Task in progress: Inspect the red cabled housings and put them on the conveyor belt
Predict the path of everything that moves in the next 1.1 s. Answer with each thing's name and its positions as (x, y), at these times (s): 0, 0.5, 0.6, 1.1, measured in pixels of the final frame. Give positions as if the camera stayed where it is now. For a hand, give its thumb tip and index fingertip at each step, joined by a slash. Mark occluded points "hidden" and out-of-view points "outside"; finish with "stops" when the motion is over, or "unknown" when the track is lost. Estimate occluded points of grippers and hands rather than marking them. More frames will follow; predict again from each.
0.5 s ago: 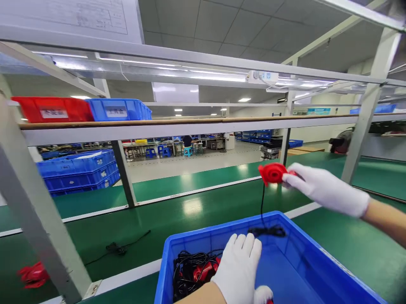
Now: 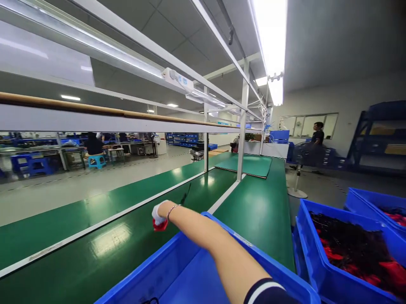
red housing with black cable: (160, 224) (104, 278) outside outside
right hand: (140, 215)/(150, 218) (134, 257)/(144, 250) (156, 293)/(163, 283) outside

